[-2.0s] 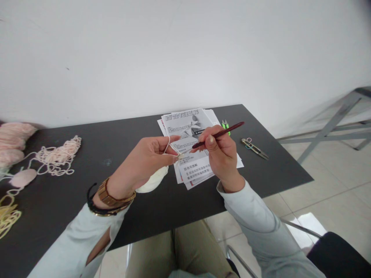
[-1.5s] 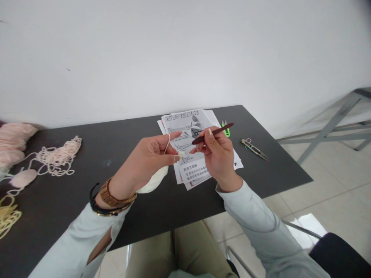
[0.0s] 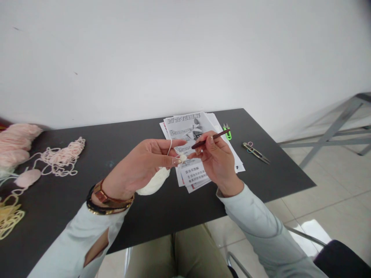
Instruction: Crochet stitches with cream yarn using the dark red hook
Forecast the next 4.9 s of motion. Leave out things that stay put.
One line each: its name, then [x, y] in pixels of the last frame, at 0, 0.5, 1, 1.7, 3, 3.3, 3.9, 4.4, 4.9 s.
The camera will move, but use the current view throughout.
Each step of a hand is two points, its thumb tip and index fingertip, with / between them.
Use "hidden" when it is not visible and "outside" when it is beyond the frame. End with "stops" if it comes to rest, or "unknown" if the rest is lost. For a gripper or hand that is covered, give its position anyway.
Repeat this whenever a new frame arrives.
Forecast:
dark red crochet hook: [206, 141] [211, 144] [218, 151] [188, 183] [197, 157] [191, 162] [194, 159] [204, 148] [203, 145]
small cream crochet piece: [182, 159] [183, 167] [182, 164] [175, 156] [170, 146] [170, 142] [173, 142] [175, 141] [175, 139]
left hand: [182, 160]/[187, 142] [185, 168]/[193, 152] [183, 166]/[189, 154] [175, 156]/[178, 153] [168, 144]/[169, 135] [170, 142]/[170, 141] [171, 143]/[172, 146] [175, 143]/[175, 141] [176, 143]/[175, 142]
right hand: [208, 135]/[202, 140] [212, 137]/[206, 145] [206, 153]/[200, 156] [177, 176]/[176, 174] [188, 155]/[186, 155] [185, 163]/[179, 158] [187, 158]/[184, 156] [193, 147]/[195, 144] [197, 141]/[198, 142]

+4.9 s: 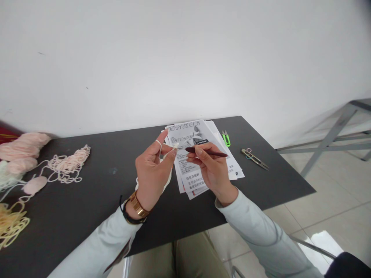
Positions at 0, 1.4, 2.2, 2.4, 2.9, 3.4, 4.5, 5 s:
dark red crochet hook: [202, 152] [214, 157] [213, 156] [212, 155] [212, 157] [213, 163] [211, 154] [213, 153]
small cream crochet piece: [176, 147] [179, 154] [178, 170] [178, 170] [178, 168] hidden [179, 152] [181, 159]
left hand: [177, 151]/[176, 150] [183, 156]/[180, 159] [180, 178]/[189, 155] [179, 177]/[184, 166] [181, 174]/[188, 157] unknown
right hand: [197, 149]/[197, 149] [203, 156]/[200, 154] [209, 156]/[205, 158] [207, 155]/[204, 156] [207, 158]/[206, 157] [202, 162]/[200, 160] [205, 153]/[205, 150] [207, 153]/[205, 151]

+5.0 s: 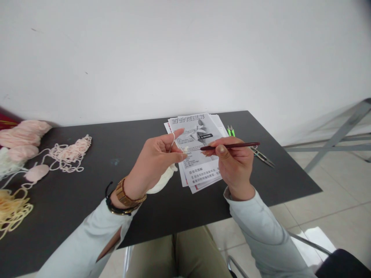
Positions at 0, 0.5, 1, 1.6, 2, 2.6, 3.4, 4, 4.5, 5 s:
dark red crochet hook: [223, 147] [226, 154] [226, 155] [218, 151] [216, 146] [211, 166] [211, 156] [208, 160] [206, 165] [208, 165]
small cream crochet piece: [187, 152] [187, 161] [187, 162] [184, 144] [184, 143] [180, 142] [178, 140] [179, 140] stops
left hand: [191, 155]/[186, 154] [189, 168]/[194, 151] [189, 168]/[197, 145] [188, 145]/[179, 126] [186, 146]/[183, 148] [183, 145]/[181, 146] [182, 143]/[178, 148] [182, 141]/[168, 120] [182, 141]/[168, 121] [182, 142]/[175, 125]
right hand: [216, 146]/[214, 144] [216, 154]/[215, 154] [217, 155]/[216, 154] [207, 148]/[210, 144] [210, 141]/[210, 142] [199, 162]/[201, 156] [202, 156]/[203, 150] [201, 160]/[200, 155] [201, 167]/[194, 163] [202, 166]/[196, 162]

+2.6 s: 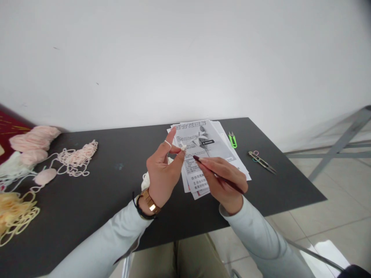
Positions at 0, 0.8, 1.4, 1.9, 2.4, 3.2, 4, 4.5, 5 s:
dark red crochet hook: [213, 171] [213, 162] [210, 165] [208, 170] [210, 171] [220, 159] [210, 139] [215, 141] [217, 143]
small cream crochet piece: [183, 148] [182, 147] [182, 146] [183, 147] [184, 147] [186, 147] [189, 165] [188, 151] [188, 157]
left hand: [186, 151]/[184, 152] [185, 149]/[181, 154] [185, 147]/[172, 127] [185, 147]/[172, 128] [185, 148]/[179, 132] [188, 149]/[180, 132] [194, 167]/[196, 141] [191, 154]/[184, 129] [189, 160]/[188, 138]
right hand: [202, 168]/[204, 162] [204, 162]/[205, 156] [203, 166]/[202, 161] [203, 173]/[197, 168] [204, 171]/[199, 167] [211, 157]/[210, 151] [206, 124]/[207, 141] [213, 129]/[214, 145] [214, 133]/[211, 148]

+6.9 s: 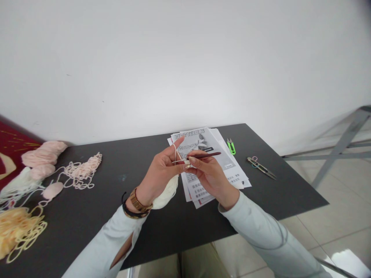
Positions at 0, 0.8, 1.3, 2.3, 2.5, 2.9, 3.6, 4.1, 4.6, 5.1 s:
dark red crochet hook: [199, 156] [204, 158] [202, 160] [202, 153] [202, 152] [206, 155] [217, 159] [225, 166] [215, 186] [214, 173]
small cream crochet piece: [187, 163] [187, 163] [183, 163] [180, 161] [180, 161] [181, 169] [181, 170] [181, 168] [185, 158] [177, 156]
left hand: [191, 164]/[184, 137] [189, 164]/[182, 136] [186, 164]/[181, 133] [180, 164]/[178, 132] [179, 164]/[174, 130] [178, 171]/[183, 134] [177, 171]/[185, 137] [179, 169]/[184, 136] [183, 160]/[179, 132] [178, 157]/[175, 129]
right hand: [190, 158]/[190, 154] [190, 159]/[194, 155] [195, 155]/[191, 156] [203, 150]/[201, 149] [204, 150]/[200, 148] [209, 151]/[204, 152] [218, 157]/[214, 156] [215, 167]/[212, 164] [204, 184]/[197, 180] [205, 175]/[206, 170]

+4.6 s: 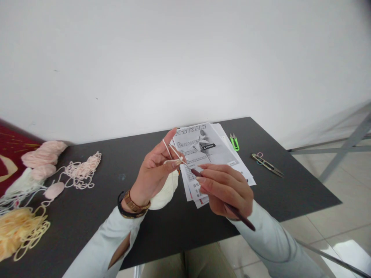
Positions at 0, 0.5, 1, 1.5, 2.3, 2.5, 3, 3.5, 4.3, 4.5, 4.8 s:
dark red crochet hook: [216, 192] [215, 178] [210, 188] [200, 184] [191, 179] [193, 177] [202, 178] [219, 162] [221, 160] [224, 162] [220, 172]
small cream crochet piece: [182, 160] [174, 157] [174, 159] [169, 156] [172, 152] [173, 149] [177, 150] [179, 156] [180, 174] [179, 167] [179, 154]
left hand: [180, 162]/[176, 131] [174, 159]/[170, 128] [173, 162]/[170, 129] [167, 150]/[165, 126] [171, 155]/[162, 128] [171, 154]/[154, 126] [175, 156]/[164, 129] [177, 159]/[172, 130] [180, 175]/[187, 141] [180, 169]/[182, 136] [179, 161]/[168, 131]
right hand: [203, 189]/[195, 186] [205, 179]/[204, 176] [204, 188]/[197, 183] [201, 195]/[188, 183] [192, 186]/[184, 182] [193, 186]/[183, 178] [199, 177]/[190, 171] [212, 161]/[211, 158] [221, 158]/[216, 158] [217, 164]/[216, 163] [209, 171]/[210, 167]

